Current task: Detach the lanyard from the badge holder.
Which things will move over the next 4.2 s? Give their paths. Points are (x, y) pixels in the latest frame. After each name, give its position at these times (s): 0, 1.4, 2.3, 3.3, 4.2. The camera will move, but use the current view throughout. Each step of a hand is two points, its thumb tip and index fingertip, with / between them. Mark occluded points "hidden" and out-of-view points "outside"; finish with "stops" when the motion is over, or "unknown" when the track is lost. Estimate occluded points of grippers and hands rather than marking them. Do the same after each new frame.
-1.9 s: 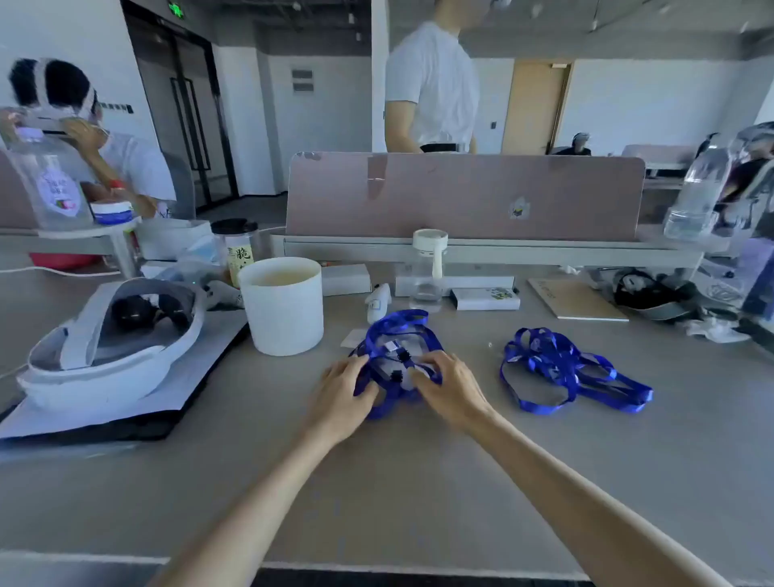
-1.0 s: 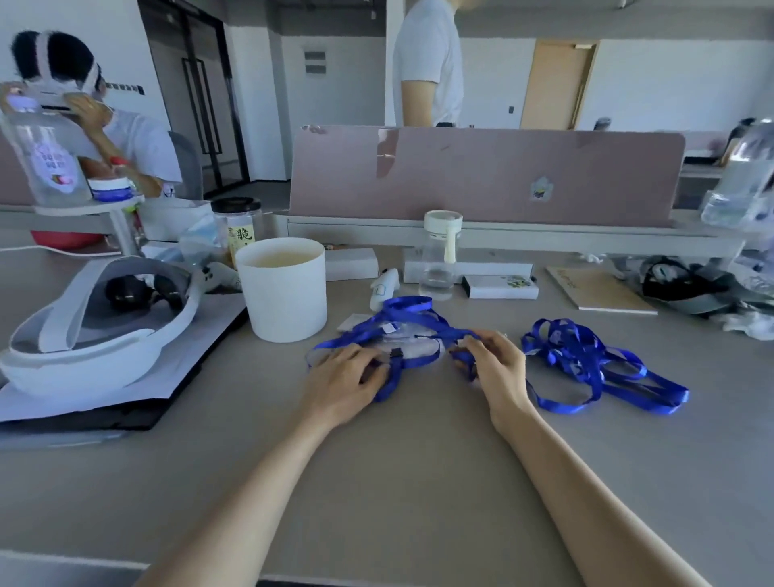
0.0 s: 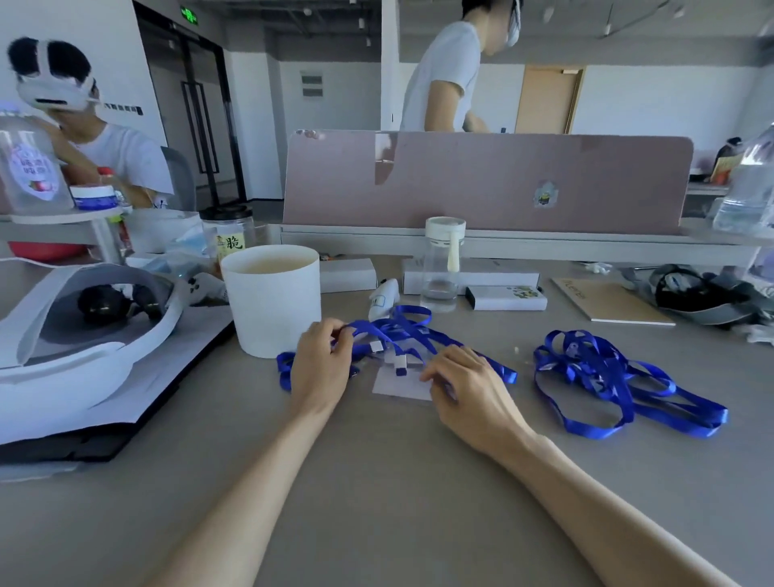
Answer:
blue lanyard: (399, 339) (443, 334) (421, 343) (403, 337) (421, 345)
blue lanyard with badge clip: (363, 345) (352, 387) (342, 374) (323, 365) (323, 365)
clear badge holder with white card: (405, 380) (440, 463) stops
clear badge holder with beige card: hidden (402, 359) (375, 377) (399, 372) (413, 370)
left hand: (347, 327)/(350, 339) (384, 324)/(398, 325) (377, 327)/(360, 364) (422, 365)/(424, 358) (424, 362)/(413, 357)
right hand: (440, 381)/(426, 380) (486, 313)/(479, 326) (412, 382)/(403, 387) (430, 364)/(425, 363) (429, 353)/(429, 350)

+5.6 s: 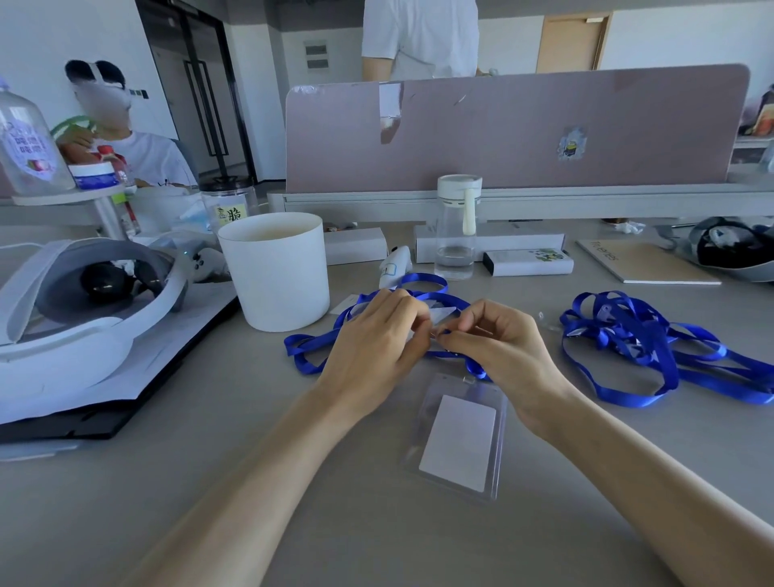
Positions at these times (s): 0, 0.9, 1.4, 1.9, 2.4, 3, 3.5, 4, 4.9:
blue lanyard: (417, 315) (423, 309) (424, 309) (427, 312) (432, 317) (442, 333) (429, 317) (411, 320) (391, 316)
blue lanyard with badge clip: (329, 339) (329, 339) (329, 339) (329, 339) (324, 326) (344, 323) (342, 329) (362, 323) (355, 323)
clear badge holder with beige card: (423, 327) (423, 315) (419, 319) (423, 324) (358, 324) (274, 325) stops
clear badge holder with printed card: hidden hidden hidden hidden hidden hidden hidden (424, 317) (405, 342)
left hand: (424, 322)/(417, 324) (417, 318)/(429, 275) (416, 322)/(417, 297) (427, 325)/(427, 327) (381, 345)/(397, 340) (445, 346)/(443, 350) (376, 307)/(381, 296) (314, 303)/(321, 278) (353, 258)/(377, 261)
right hand: (442, 342)/(454, 340) (446, 343)/(458, 344) (446, 341)/(462, 343) (465, 317)/(479, 326) (481, 301)/(496, 310) (479, 291)/(506, 302) (489, 292)/(507, 300) (480, 302)/(494, 302) (436, 351)/(433, 335)

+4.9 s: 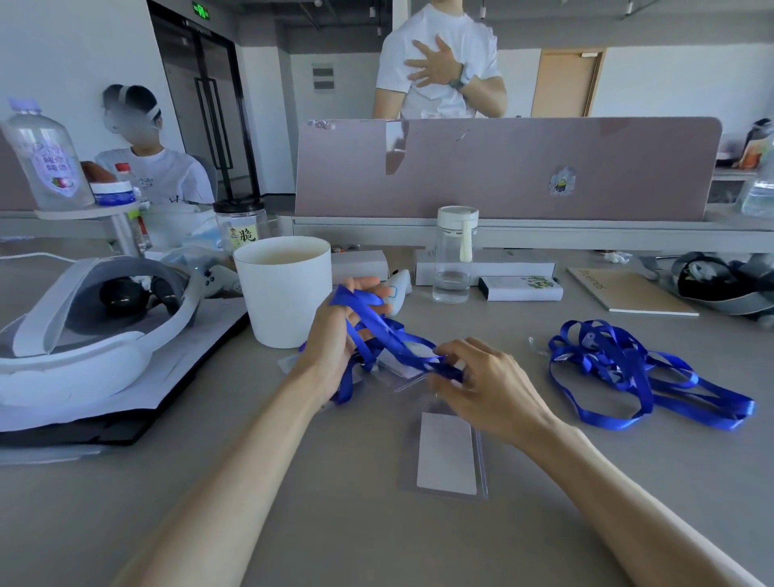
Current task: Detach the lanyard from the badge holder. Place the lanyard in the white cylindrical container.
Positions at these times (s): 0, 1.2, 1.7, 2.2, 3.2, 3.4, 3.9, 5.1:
blue lanyard: (393, 339) (414, 358) (430, 351) (441, 348) (451, 338) (457, 324) (443, 272) (310, 206)
blue lanyard with badge clip: (360, 345) (343, 356) (341, 358) (330, 353) (323, 336) (330, 339) (348, 350) (329, 350)
clear badge holder with white card: (447, 451) (447, 451) (447, 451) (480, 424) (368, 343) (366, 349) (441, 350) (441, 350)
clear badge holder with printed card: (405, 363) hidden (420, 347) (420, 347) (349, 277) (340, 286) hidden (337, 365)
left hand: (360, 285)/(381, 288) (416, 372)/(406, 342) (401, 362)/(402, 348) (396, 365)/(390, 344) (330, 277)/(322, 293) (323, 290)/(320, 296) (336, 393)/(351, 366) (284, 192)/(276, 188)
right hand: (433, 373)/(431, 357) (467, 343)/(451, 337) (479, 333)/(466, 330) (477, 325)/(469, 344) (497, 303)/(483, 301) (488, 261)/(474, 265) (496, 150)/(474, 153) (364, 202)/(351, 198)

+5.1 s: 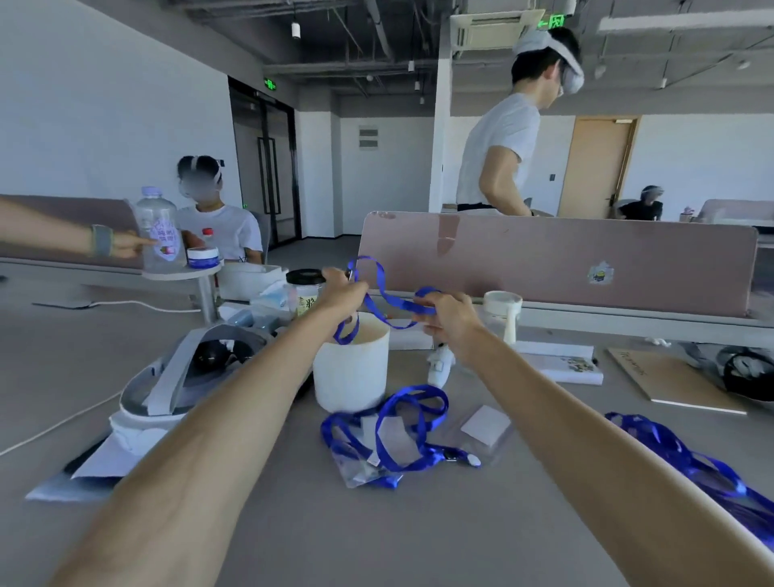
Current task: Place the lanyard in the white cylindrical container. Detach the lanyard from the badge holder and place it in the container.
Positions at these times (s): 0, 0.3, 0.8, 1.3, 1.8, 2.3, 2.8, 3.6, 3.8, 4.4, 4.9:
blue lanyard: (381, 300) (355, 326) hidden hidden hidden hidden hidden hidden hidden hidden hidden
blue lanyard with clear clip: (665, 450) (665, 450) (665, 450) (638, 452) (677, 404) (611, 338) (531, 328) (515, 438) (524, 409) (496, 413) (477, 440)
bunch of blue lanyards: (695, 470) (695, 470) (695, 470) (634, 469) (653, 475) (667, 482) (656, 477) (649, 487) (660, 487) (663, 483) (662, 496)
left hand: (360, 287)/(353, 283) (358, 303)/(351, 302) (458, 347)/(468, 351) (591, 453)/(601, 442) (706, 372)/(713, 366) (552, 299)/(559, 283) (448, 317)/(454, 300) (459, 375)/(476, 371) (447, 387)/(460, 393) (398, 391)/(399, 386) (397, 400)/(403, 400)
right hand: (427, 301)/(416, 296) (375, 313)/(375, 314) (507, 362)/(497, 370) (715, 531)/(694, 509) (695, 427)/(692, 401) (697, 385)/(702, 391) (623, 329)/(623, 329) (626, 431)/(617, 438) (639, 416)/(632, 423) (659, 404)/(656, 423) (614, 446)/(600, 420)

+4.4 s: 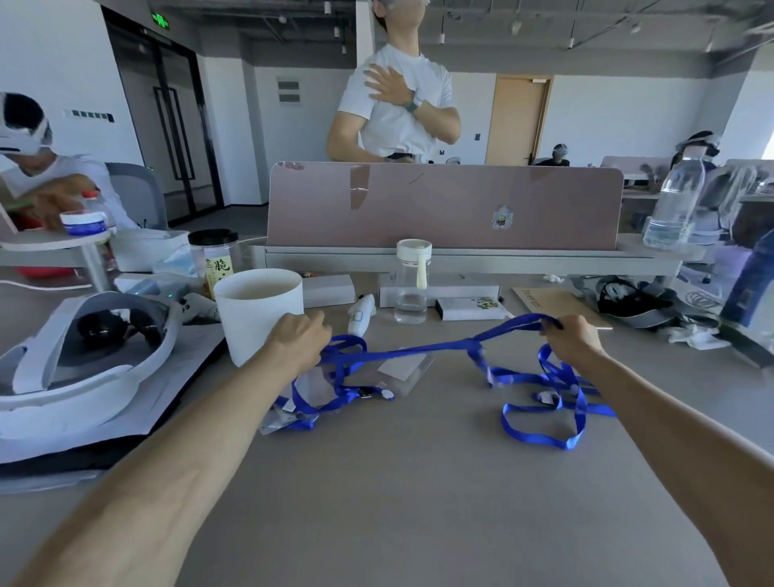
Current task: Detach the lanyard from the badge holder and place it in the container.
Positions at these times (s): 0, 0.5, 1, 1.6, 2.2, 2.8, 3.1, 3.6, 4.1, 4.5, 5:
blue lanyard with badge clip: (324, 385) (324, 385) (324, 385) (324, 385) (324, 385) (324, 385) (324, 385) (310, 362) (316, 362) (323, 358) (329, 361)
clear badge holder with beige card: (281, 418) (281, 418) (281, 418) (281, 418) (281, 418) (281, 418) (281, 418) (281, 418) (281, 418) (287, 392) (283, 368)
blue lanyard with clear clip: (411, 351) (389, 377) (395, 367) (363, 385) (343, 388) (343, 385) (348, 381) (325, 367) (332, 368) (336, 376) (324, 368)
bunch of blue lanyards: (547, 390) (542, 399) (548, 398) (560, 401) (540, 385) stops
left hand: (312, 339)/(314, 336) (310, 348)/(318, 347) (321, 348)/(323, 351) (301, 347)/(323, 340) (300, 383)/(328, 385) (272, 367)/(291, 347) (270, 362)/(287, 342) (264, 361)/(279, 341) (256, 357)/(278, 332) (263, 364)/(286, 345) (274, 364)/(295, 345)
right hand: (542, 325)/(540, 341) (506, 364)/(497, 345) (495, 341)/(504, 357) (475, 347)/(473, 338) (407, 362)/(400, 356) (327, 423)/(316, 385) (303, 422)/(293, 406) (313, 415)/(336, 377) (334, 395)/(328, 376) (314, 416)/(304, 403) (339, 398)/(347, 373)

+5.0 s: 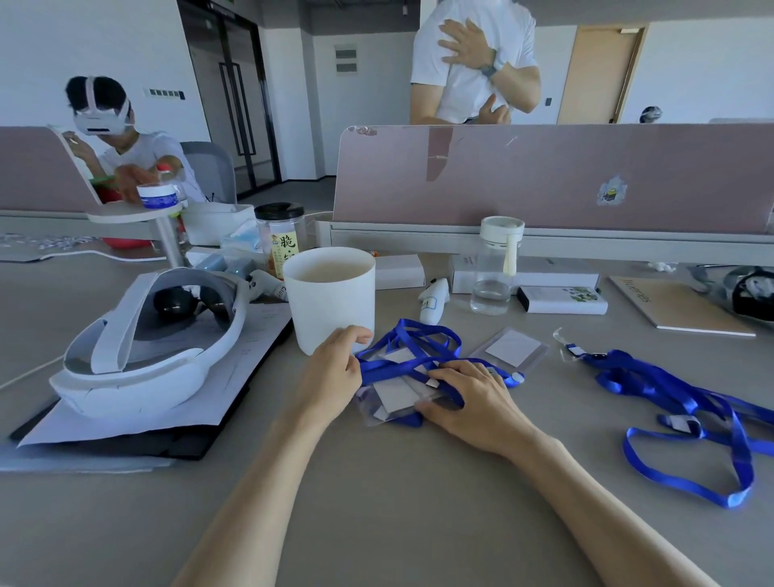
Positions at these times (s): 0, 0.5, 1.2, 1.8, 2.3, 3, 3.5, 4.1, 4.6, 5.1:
blue lanyard with badge clip: (414, 361) (413, 355) (418, 364) (418, 359) (420, 351) (420, 351) (429, 351) (436, 353) (442, 349) (455, 346)
clear badge holder with beige card: (387, 405) (387, 405) (387, 405) (387, 405) (387, 405) (387, 405) (405, 387) (409, 384) (411, 383) (420, 380)
clear badge holder with printed card: (400, 387) (409, 388) (460, 353) (462, 357) (448, 371) (466, 378) (481, 370) (497, 344) (507, 344) (507, 344)
blue lanyard with clear clip: (405, 368) (407, 365) (403, 356) (391, 357) (387, 361) (374, 358) (376, 366) (409, 373) (411, 351) (415, 356)
left hand: (346, 356)/(368, 335) (341, 360)/(375, 323) (349, 350)/(374, 345) (354, 344)/(372, 342) (345, 338)/(368, 335) (333, 323)/(346, 316) (341, 324)/(354, 324) (384, 354)/(390, 343) (425, 397)/(411, 353) (423, 392)/(399, 384)
right hand: (418, 400)/(425, 371) (449, 386)/(429, 363) (499, 332)/(487, 342) (512, 337)/(494, 343) (454, 380)/(446, 369) (423, 410)/(422, 394) (419, 378)/(430, 390) (487, 390)/(464, 374) (430, 411)/(430, 393) (446, 399)/(441, 381)

